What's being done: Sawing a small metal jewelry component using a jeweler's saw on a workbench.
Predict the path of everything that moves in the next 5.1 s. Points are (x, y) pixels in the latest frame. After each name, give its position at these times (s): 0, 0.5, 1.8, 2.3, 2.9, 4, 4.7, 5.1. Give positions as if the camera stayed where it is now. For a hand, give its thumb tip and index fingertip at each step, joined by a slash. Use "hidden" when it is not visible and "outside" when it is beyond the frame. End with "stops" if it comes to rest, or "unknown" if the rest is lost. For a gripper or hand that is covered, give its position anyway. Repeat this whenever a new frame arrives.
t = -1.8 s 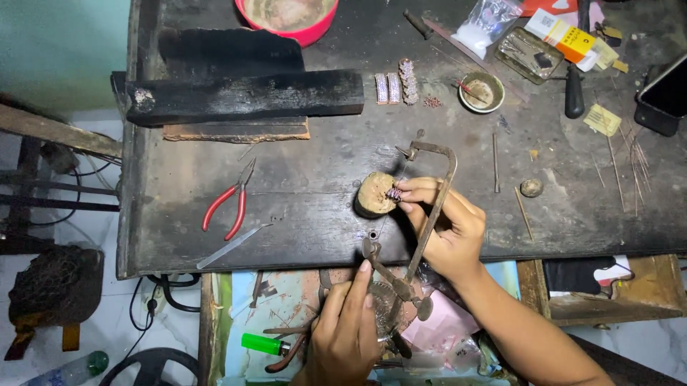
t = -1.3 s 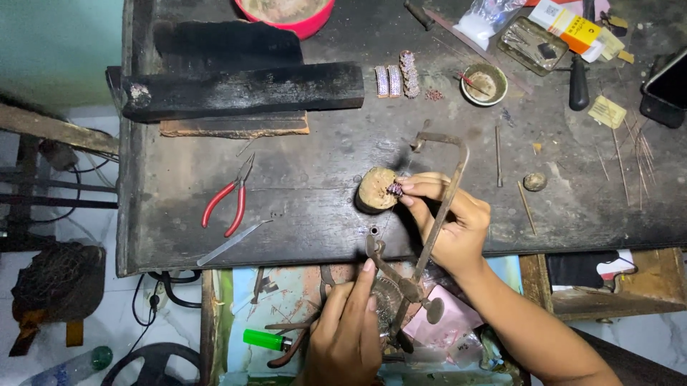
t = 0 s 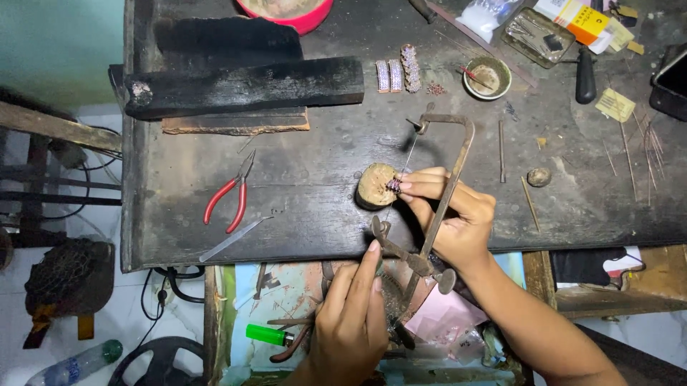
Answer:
jeweler's saw with green handle: (432, 236) (424, 250) (419, 266) (428, 257) (426, 266) (410, 260) (343, 241) (333, 233)
left hand: (376, 280)/(372, 258) (365, 295)/(370, 259) (360, 310)/(362, 278) (372, 291)/(372, 292) (365, 303)/(368, 275) (363, 304)/(365, 269) (359, 306)/(359, 277) (355, 303)/(359, 274)

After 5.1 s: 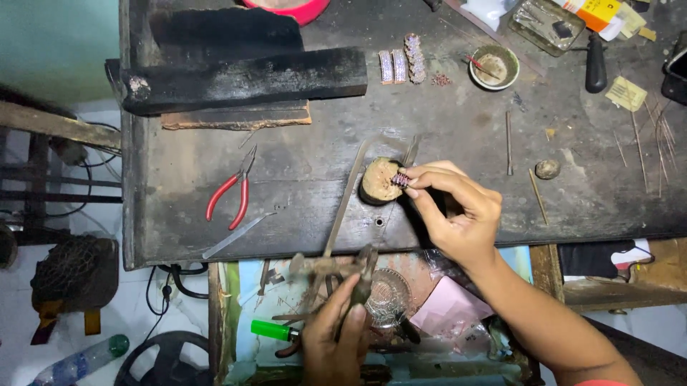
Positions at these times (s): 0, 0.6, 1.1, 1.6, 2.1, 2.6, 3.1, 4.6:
jeweler's saw with green handle: (334, 234) (329, 234) (333, 219) (330, 229) (329, 231) (330, 228) (445, 249) (441, 270)
left hand: (356, 306)/(360, 275) (358, 306)/(359, 271) (362, 295)/(360, 258) (361, 302)/(360, 267) (358, 304)/(358, 268) (359, 302)/(360, 265) (366, 288)/(376, 260) (364, 304)/(370, 279)

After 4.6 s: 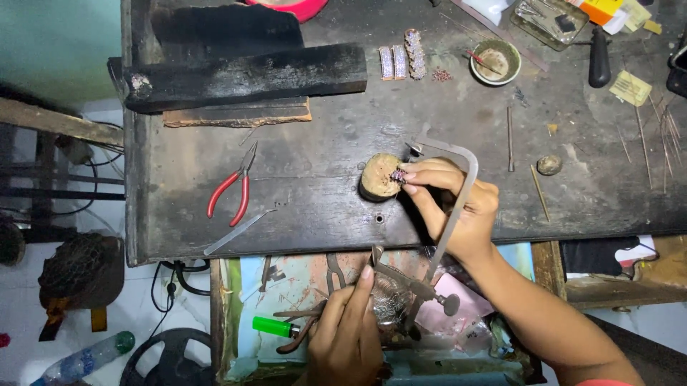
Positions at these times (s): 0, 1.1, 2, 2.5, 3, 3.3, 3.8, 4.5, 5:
jeweler's saw with green handle: (438, 257) (257, 220) (264, 233) stops
small studded metal jewelry piece: (398, 176) (424, 171) (449, 214) (443, 210) (435, 190) (418, 180) (430, 178) (428, 183) (416, 170)
left hand: (365, 297)/(370, 272) (294, 281)/(291, 246) unknown
right hand: (406, 181)/(409, 178) (430, 179)/(447, 169) (462, 224)/(494, 200) (455, 221)/(489, 198) (443, 203)/(471, 179) (426, 189)/(444, 170) (437, 188)/(456, 168) (434, 189)/(447, 178) (424, 176)/(425, 172)

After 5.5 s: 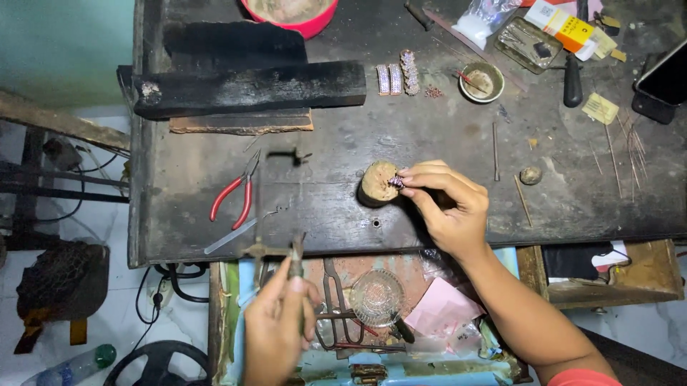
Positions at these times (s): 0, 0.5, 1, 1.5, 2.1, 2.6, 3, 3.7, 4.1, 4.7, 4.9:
jeweler's saw with green handle: (259, 232) (419, 244) (413, 238) (423, 238) (427, 230) (427, 228) (430, 227) (423, 238) (423, 253) (439, 233) (432, 257)
left hand: (300, 283)/(298, 249) (368, 289)/(373, 259) (368, 276)/(372, 247) (371, 275)/(372, 247) (373, 270)/(377, 241) (373, 268)/(378, 237) (377, 269)/(381, 236) (369, 281)/(375, 248) (361, 296)/(367, 266) (369, 275)/(380, 245) (369, 290)/(371, 268)

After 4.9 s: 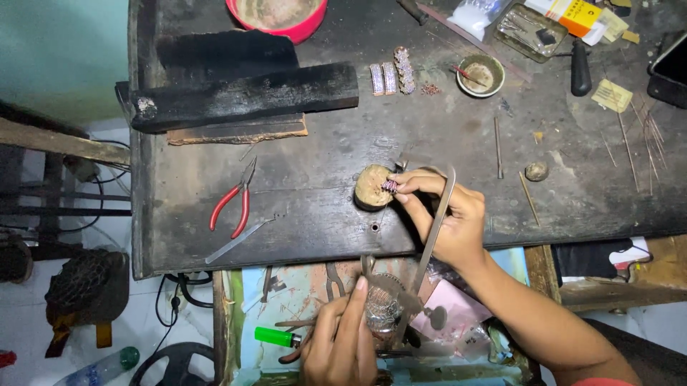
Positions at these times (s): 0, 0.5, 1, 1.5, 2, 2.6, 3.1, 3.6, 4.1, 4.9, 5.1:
jeweler's saw with green handle: (421, 270) (422, 269) (427, 263) (430, 251) (427, 252) (409, 268) (361, 245) (330, 241) (329, 229) stops
left hand: (359, 304)/(361, 281) (351, 307)/(363, 280) (354, 300)/(366, 275) (357, 295)/(368, 267) (355, 291)/(366, 264) (354, 309)/(360, 278) (361, 300)/(371, 282) (358, 309)/(356, 277) (356, 303)/(359, 272) stops

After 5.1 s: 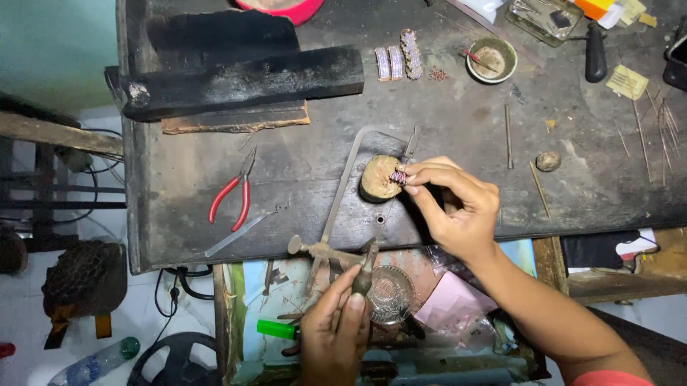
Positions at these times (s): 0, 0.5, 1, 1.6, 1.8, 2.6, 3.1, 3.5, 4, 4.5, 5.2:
jeweler's saw with green handle: (328, 223) (414, 255) (440, 246) (417, 267) (390, 258) (325, 235) (311, 240) (320, 236) (321, 238) (320, 238) (433, 254)
small studded metal jewelry piece: (399, 177) (398, 179) (399, 178) (397, 179) (397, 178) (398, 180) (407, 176) (427, 189) (421, 196) (420, 195) (402, 178)
left hand: (358, 298)/(360, 265) (369, 300)/(364, 271) (366, 282)/(375, 255) (359, 304)/(363, 277) (362, 302)/(361, 270) (355, 307)/(352, 270) (343, 297)/(335, 270) (349, 291)/(345, 265) (349, 291)/(346, 265) (349, 292)/(346, 264) (372, 294)/(373, 263)
right hand: (407, 183)/(410, 183) (402, 188)/(411, 184) (404, 185)/(411, 183) (400, 187)/(409, 184) (402, 188)/(410, 181) (407, 187)/(410, 185) (411, 185)/(421, 185) (426, 202)/(449, 197) (429, 204)/(437, 205) (423, 202)/(437, 204) (408, 183)/(413, 179)

